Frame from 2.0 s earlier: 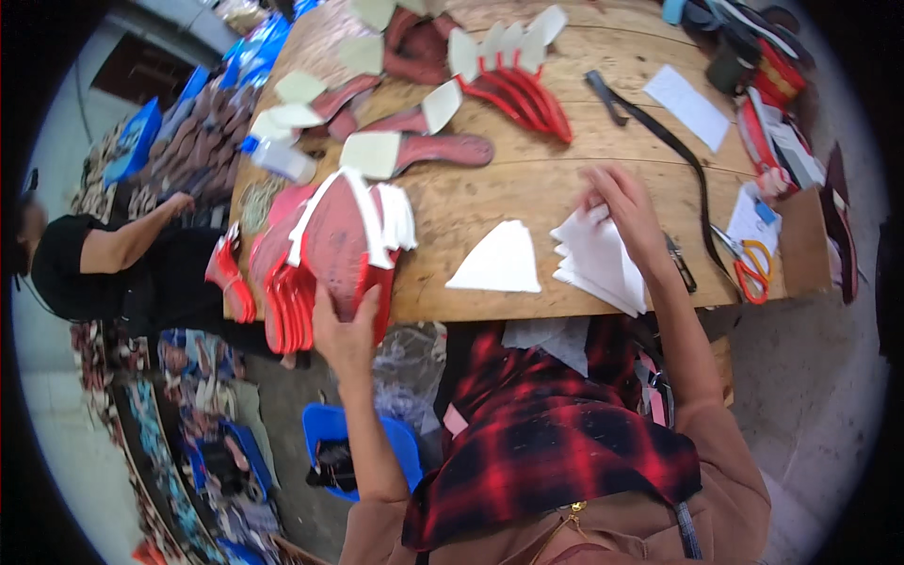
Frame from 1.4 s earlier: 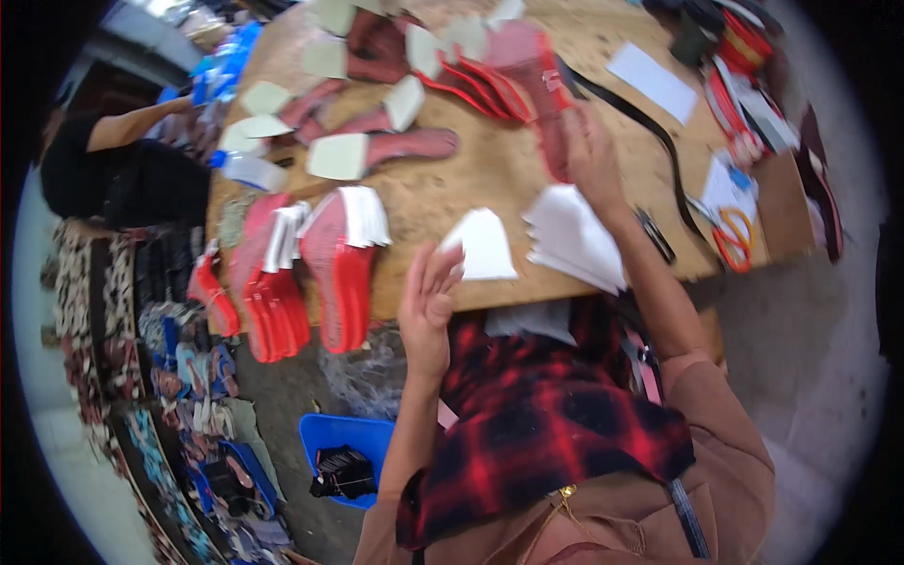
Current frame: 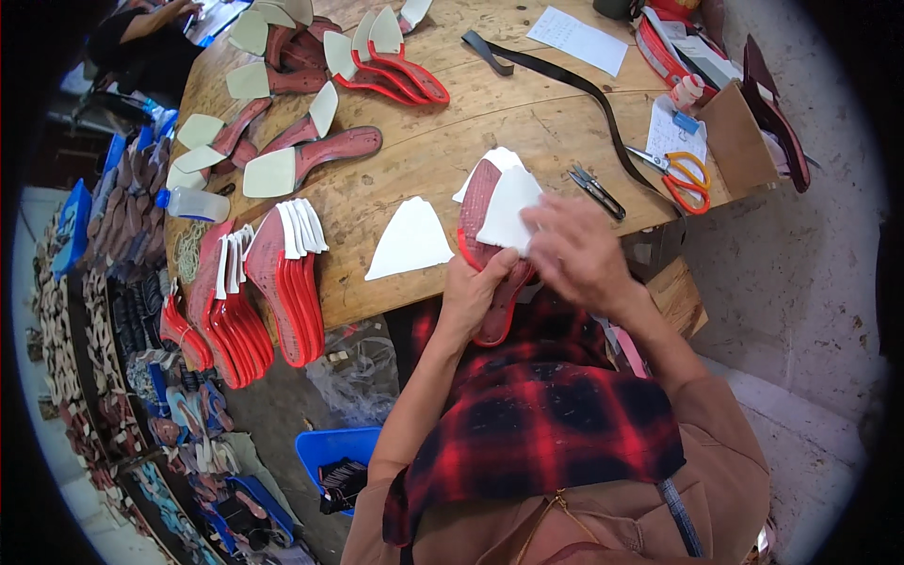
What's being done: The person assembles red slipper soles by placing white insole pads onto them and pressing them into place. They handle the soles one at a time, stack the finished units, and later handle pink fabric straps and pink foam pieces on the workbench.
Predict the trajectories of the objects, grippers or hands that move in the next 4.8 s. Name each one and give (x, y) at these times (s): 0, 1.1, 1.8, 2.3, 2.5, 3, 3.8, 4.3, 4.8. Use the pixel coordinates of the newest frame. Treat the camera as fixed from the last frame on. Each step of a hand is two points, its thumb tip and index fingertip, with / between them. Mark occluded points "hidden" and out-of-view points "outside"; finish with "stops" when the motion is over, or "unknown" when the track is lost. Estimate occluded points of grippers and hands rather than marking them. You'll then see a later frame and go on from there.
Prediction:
red pointed slipper sole: (483, 247) (460, 289) (454, 276) (269, 278) (266, 269) (269, 290) stops
red pointed slipper sole: (407, 68) (407, 68) (407, 68) (407, 59) (427, 47) (393, 269) (447, 275) (441, 272) (456, 275)
white triangular toe pad: (510, 210) (463, 257) (476, 241) (284, 235) (283, 225) (279, 235) stops
left hand: (514, 249)/(511, 237) (461, 317)/(467, 304) (474, 330)/(430, 299) (301, 304)/(271, 291) (290, 301)/(246, 299) (392, 267)/(420, 244) (465, 279)/(479, 267) (462, 286)/(474, 278) (485, 303)/(490, 286)
right hand: (542, 251)/(542, 237) (489, 230)/(464, 238) (493, 200)/(470, 209) (416, 71)/(431, 60) (442, 57)/(452, 54) (515, 226)/(511, 210) (527, 236)/(526, 219) (527, 241)/(523, 221) (525, 246)/(528, 239)

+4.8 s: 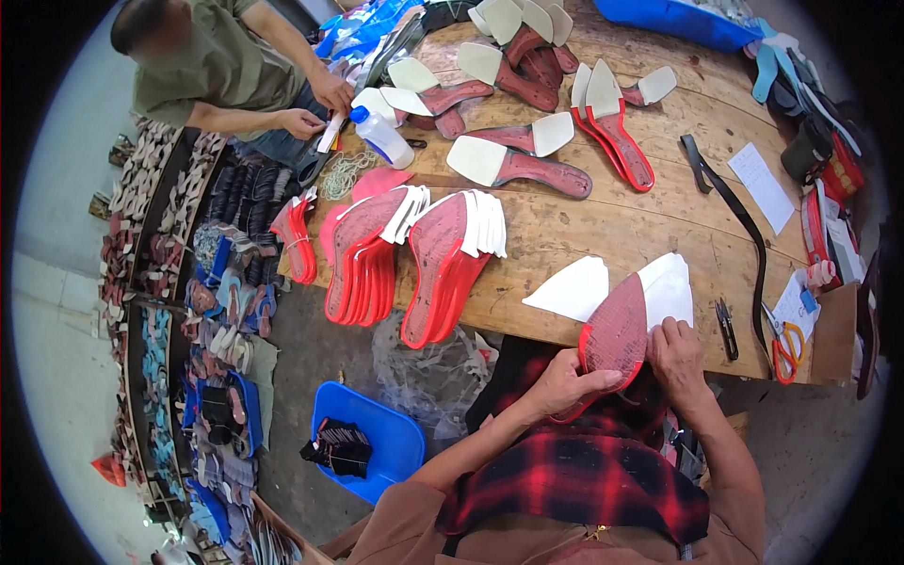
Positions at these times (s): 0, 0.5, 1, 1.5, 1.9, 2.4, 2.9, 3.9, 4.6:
red pointed slipper sole: (612, 343) (642, 364) (653, 336) (649, 332) stops
left hand: (616, 376)/(622, 364) (637, 401)/(644, 385) (658, 361)/(667, 337) (657, 354)/(665, 340) (648, 350)/(655, 339) (645, 349)/(651, 337) (647, 347)/(651, 337) (654, 343)/(663, 337) (655, 344)/(662, 339)
right hand: (655, 344)/(660, 340) (669, 327)/(675, 320) (679, 316)/(673, 299) (684, 311)/(676, 313) (693, 301)/(685, 301) (684, 311)/(678, 316) (685, 313)/(681, 319) (694, 308)/(687, 312) (694, 307)/(688, 311)

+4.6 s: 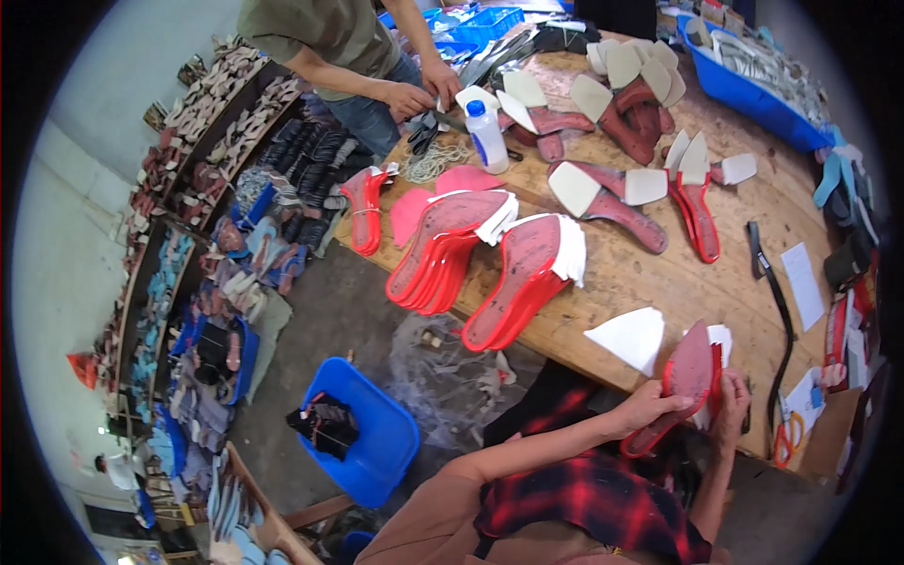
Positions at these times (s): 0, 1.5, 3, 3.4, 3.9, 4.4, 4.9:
red pointed slipper sole: (682, 384) (678, 386) (675, 386) (679, 387) (673, 382) (638, 373) (667, 385)
red fabric piece: (715, 380) (711, 377) (701, 384) (736, 373) (778, 357) hidden hidden
left hand: (689, 400)/(693, 398) (682, 404)/(689, 402) (674, 400)/(682, 394) (678, 405)/(688, 394) (679, 388)/(685, 377) (639, 374)/(645, 365) (666, 397)/(674, 385)
right hand: (725, 377)/(719, 379) (723, 380)/(718, 384) (697, 387)/(702, 372) (698, 389)/(704, 375) (789, 370)/(787, 361) (706, 390)/(719, 376) (693, 397)/(696, 394)

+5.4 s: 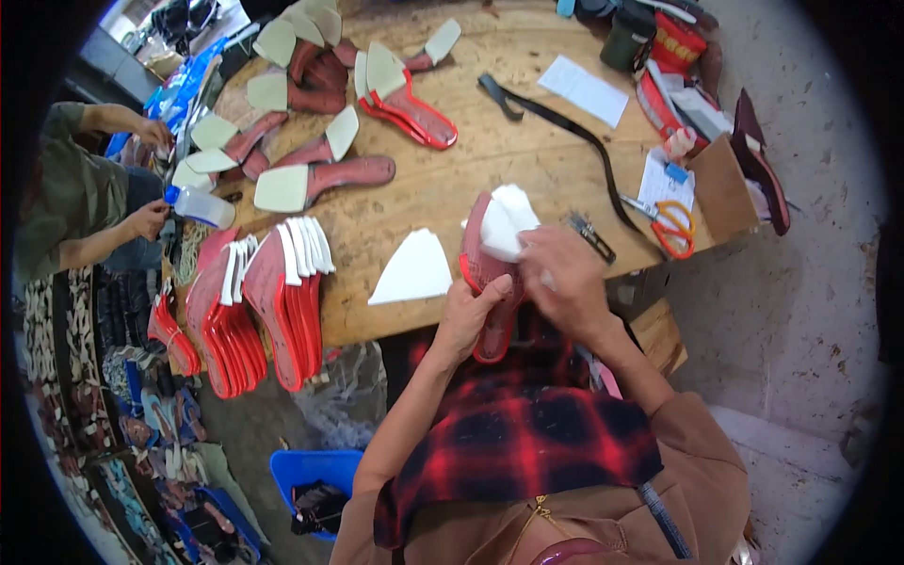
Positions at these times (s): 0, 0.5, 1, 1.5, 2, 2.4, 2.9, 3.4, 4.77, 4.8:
red pointed slipper sole: (489, 274) (396, 313) (453, 309) (456, 305) (439, 309) (264, 296) stops
red pointed slipper sole: (411, 106) (411, 106) (411, 106) (411, 106) (411, 106) (411, 106) (411, 106) (411, 106) (423, 322) (425, 323)
white triangular toe pad: (504, 227) (473, 248) (457, 278) (461, 272) (450, 273) (279, 254) (286, 250) stops
left hand: (504, 280)/(508, 274) (394, 314)/(400, 293) (453, 340)/(454, 325) (460, 327)/(456, 311) (438, 360)/(396, 329) (294, 315)/(255, 310) (479, 317)/(465, 284) (476, 312)/(468, 292) (445, 333)/(442, 306) (447, 331)/(443, 305)
right hand: (531, 264)/(529, 245) (509, 233)/(486, 228) (485, 257)/(458, 259) (490, 256)/(463, 258) (491, 266)/(470, 269) (531, 277)/(531, 261) (531, 282)/(533, 278) (477, 178)/(483, 151) (526, 274)/(530, 270) (525, 275)/(529, 270)

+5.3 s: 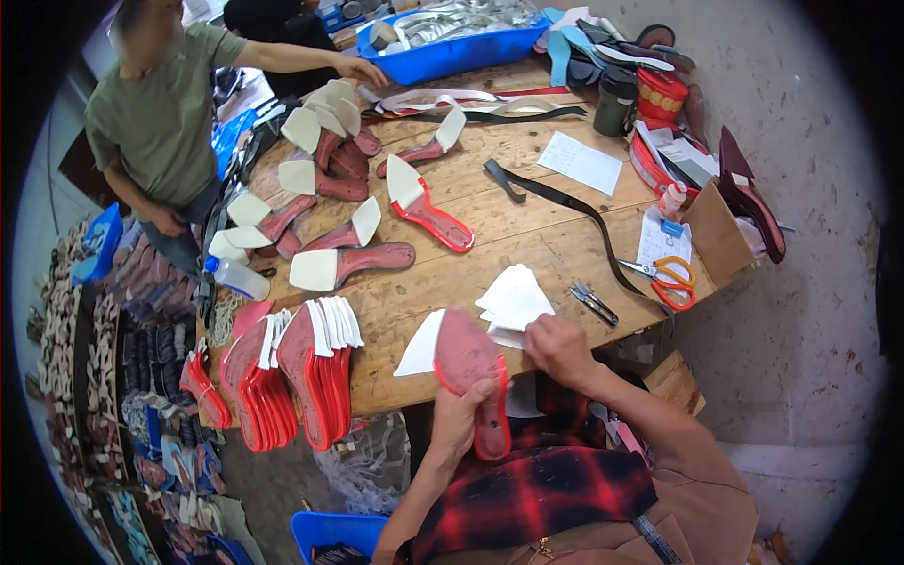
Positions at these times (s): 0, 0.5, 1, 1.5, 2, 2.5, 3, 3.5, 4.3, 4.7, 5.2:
red pointed slipper sole: (473, 379) (482, 352) (421, 382) (467, 381) (471, 376) (478, 376) (297, 355) (299, 359) stops
red pointed slipper sole: (428, 213) (428, 213) (428, 213) (428, 213) (428, 213) (428, 213) (426, 212) (471, 129) (412, 397) (435, 398) (439, 402)
white triangular toe pad: (521, 307) (501, 311) (481, 334) (472, 352) (475, 349) (496, 347) (318, 323) stops
left hand: (489, 379)/(488, 360) (511, 356)/(508, 350) (414, 391)/(419, 368) (471, 406)/(467, 390) (477, 396)/(476, 385) (484, 422)/(452, 397) (327, 387)/(292, 382) (329, 389)/(291, 383) (455, 406)/(450, 389) (476, 409)/(473, 403) (477, 408)/(475, 402)
right hand: (533, 340)/(535, 337) (529, 343)/(529, 328) (509, 315)/(489, 312) (497, 334)/(474, 338) (499, 337)/(478, 339) (507, 326)/(491, 328) (461, 242)/(466, 226) (503, 160)/(491, 160) (523, 344)/(524, 314) (523, 342)/(523, 318) (523, 341)/(523, 323)

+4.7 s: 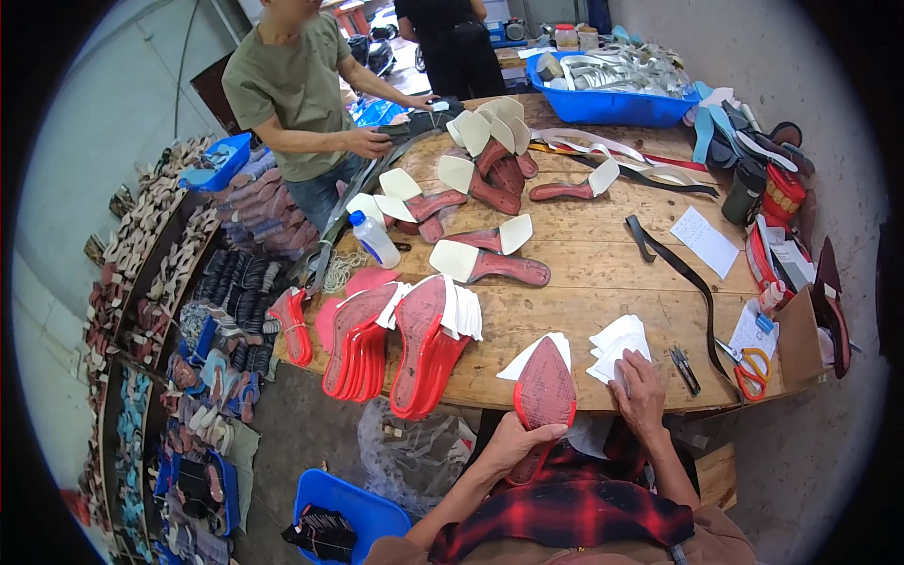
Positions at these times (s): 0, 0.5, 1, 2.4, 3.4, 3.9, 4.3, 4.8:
red pointed slipper sole: (544, 400) (544, 404) (564, 401) (516, 386) (567, 399) (553, 429) (410, 330) (422, 310)
white triangular toe pad: (620, 355) (621, 356) (625, 354) (603, 353) (592, 373) (570, 398) (433, 308) (445, 300)
left hand: (563, 426)/(559, 421) (564, 425)/(561, 421) (577, 414)/(577, 412) (508, 397)/(522, 382) (573, 410)/(570, 396) (529, 476)/(520, 443) (425, 372)/(396, 349) (449, 361)/(408, 343)
right hand: (615, 385)/(623, 363) (616, 383)/(622, 367) (621, 380)/(623, 368) (620, 353)/(603, 346) (593, 377)/(583, 375) (588, 404)/(572, 399) (626, 369)/(611, 371) (463, 337)/(454, 332)

